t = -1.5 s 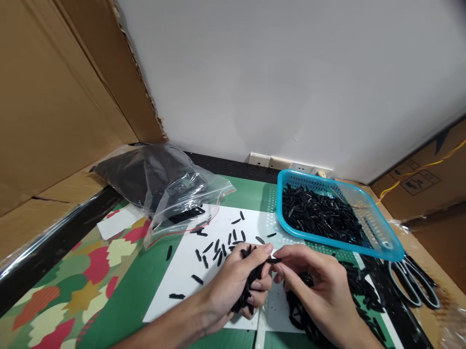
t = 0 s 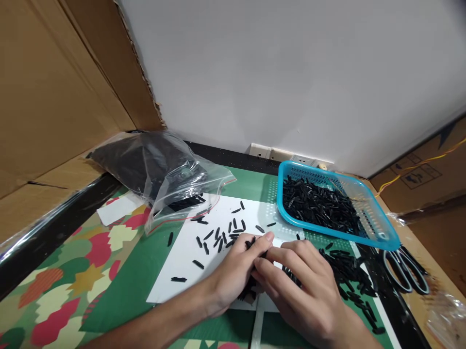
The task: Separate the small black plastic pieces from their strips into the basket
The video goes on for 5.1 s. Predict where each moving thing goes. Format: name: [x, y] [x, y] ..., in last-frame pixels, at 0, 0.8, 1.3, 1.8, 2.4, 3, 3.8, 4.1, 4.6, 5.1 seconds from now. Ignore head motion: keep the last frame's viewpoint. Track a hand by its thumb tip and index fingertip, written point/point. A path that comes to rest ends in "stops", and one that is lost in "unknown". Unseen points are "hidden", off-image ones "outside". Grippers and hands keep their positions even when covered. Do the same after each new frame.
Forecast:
bunch of black plastic pieces: [251, 272] [249, 269] [247, 268] [242, 263] [250, 272] [250, 268] [249, 270] [249, 272] [247, 268] [252, 271]
small black plastic piece: hidden [273, 246] [289, 236] [328, 214] hidden hidden hidden hidden hidden hidden
left hand: [274, 230]/[263, 248] [276, 228]/[262, 260] [271, 227]/[260, 258] [263, 225]/[254, 247] [273, 230]/[262, 252] [275, 226]/[261, 258] [272, 227]/[261, 260] [272, 230]/[260, 258] [269, 228]/[259, 253] [277, 229]/[263, 264]
right hand: [268, 272]/[257, 265] [282, 245]/[283, 255] [300, 239]/[298, 241] [331, 214]/[334, 215] [279, 256]/[262, 260] [285, 243]/[284, 253] [324, 218]/[321, 216] [307, 246]/[302, 243] [260, 320]/[245, 315] [285, 256]/[283, 245]

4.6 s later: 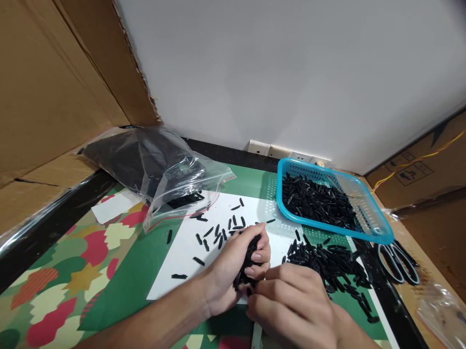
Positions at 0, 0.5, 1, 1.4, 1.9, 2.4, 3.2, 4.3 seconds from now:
bunch of black plastic pieces: [248, 263] [253, 266] [253, 265] [253, 265] [254, 260] [260, 252] [258, 255] [256, 259]
left hand: [269, 223]/[260, 248] [278, 224]/[264, 259] [275, 226]/[261, 259] [276, 227]/[262, 260] [280, 231]/[263, 260] [282, 249]/[267, 271] [287, 239]/[266, 264] [279, 223]/[260, 252]
right hand: [262, 312]/[248, 308] [285, 250]/[284, 240] [283, 247]/[280, 245] [283, 246]/[280, 245] [285, 252]/[276, 257] [282, 259]/[280, 274] [282, 254]/[276, 265] [286, 243]/[279, 245]

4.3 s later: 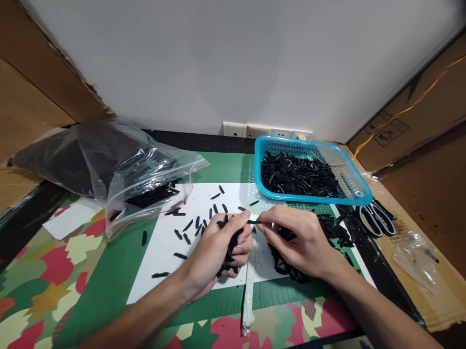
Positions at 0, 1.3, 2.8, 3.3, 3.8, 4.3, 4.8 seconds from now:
bunch of black plastic pieces: [232, 248] [234, 241] [233, 259] [229, 259] [230, 253] [250, 259] [252, 261]
left hand: [253, 208]/[237, 241] [245, 208]/[241, 229] [253, 219]/[242, 256] [254, 216]/[240, 252] [252, 211]/[239, 246] [272, 271]/[258, 259] [270, 282]/[258, 266]
right hand: [263, 227]/[256, 230] [245, 248]/[238, 248] [267, 235]/[259, 234] [268, 232]/[258, 234] [306, 183]/[307, 178] [253, 262]/[245, 263] [256, 277]/[251, 285]

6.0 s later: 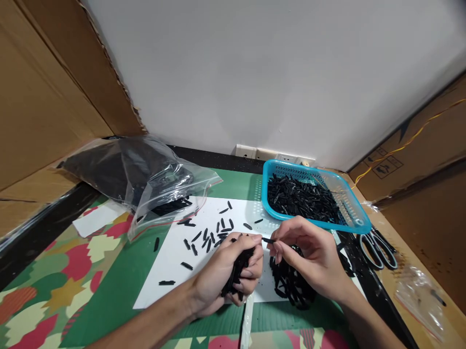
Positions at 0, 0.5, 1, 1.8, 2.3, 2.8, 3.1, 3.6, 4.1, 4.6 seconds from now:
small black plastic piece: [268, 239] [265, 242] [285, 222] hidden hidden hidden hidden hidden hidden hidden
small black plastic piece: hidden hidden hidden hidden [266, 240] [264, 243] [274, 230] hidden hidden hidden
left hand: [262, 236]/[250, 263] [263, 235]/[249, 263] [261, 230]/[250, 257] [265, 227]/[252, 251] [260, 230]/[253, 259] [260, 233]/[251, 259] [259, 231]/[253, 255] [257, 228]/[254, 255] [260, 223]/[252, 246] [260, 230]/[253, 244]
right hand: [277, 245]/[277, 243] [271, 246]/[266, 245] [295, 223]/[291, 222] [257, 255]/[255, 263] [275, 243]/[272, 246] [269, 249]/[265, 246] [281, 234]/[278, 235] [306, 207]/[304, 203] [259, 253]/[257, 253] [255, 246]/[258, 253]

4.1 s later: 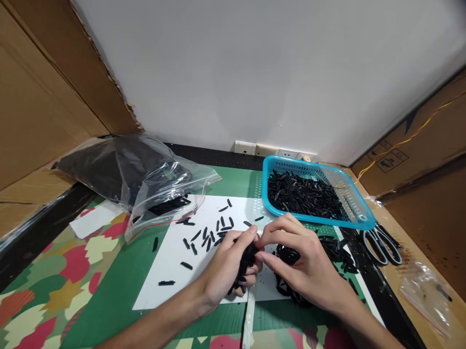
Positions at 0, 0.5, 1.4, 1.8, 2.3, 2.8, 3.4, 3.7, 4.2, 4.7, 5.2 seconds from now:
left hand: [260, 221]/[253, 244] [260, 228]/[254, 242] [258, 228]/[251, 252] [256, 225]/[252, 253] [255, 218]/[259, 258] [259, 228]/[253, 250] [258, 230]/[252, 260] [260, 234]/[254, 265] [261, 235]/[252, 263] [258, 230]/[253, 258] [258, 225]/[254, 249]
right hand: [260, 253]/[257, 253] [256, 245]/[258, 252] [265, 240]/[263, 238] [269, 235]/[265, 237] [296, 220]/[293, 213] [262, 260]/[260, 264] [275, 244]/[269, 243] [275, 242]/[269, 242] [273, 241]/[267, 242] [275, 241]/[270, 242] [287, 230]/[286, 229]

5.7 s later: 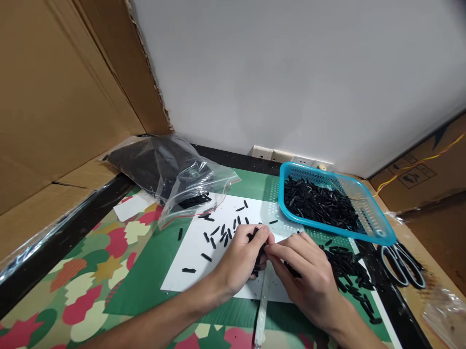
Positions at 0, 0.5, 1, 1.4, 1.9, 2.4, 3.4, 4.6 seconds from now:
small black plastic piece: hidden [277, 234] [297, 221] hidden hidden hidden hidden hidden
left hand: [274, 225]/[270, 244] [276, 225]/[271, 250] [267, 218]/[268, 251] [268, 214]/[271, 253] [273, 219]/[266, 244] [279, 232]/[268, 257] [269, 224]/[268, 255] [270, 221]/[269, 247]
right hand: [276, 253]/[266, 254] [284, 233]/[279, 240] [306, 224]/[303, 226] [295, 234]/[289, 230] [264, 252]/[274, 254] [278, 238]/[285, 247] [314, 205]/[311, 207] [294, 235]/[295, 239]

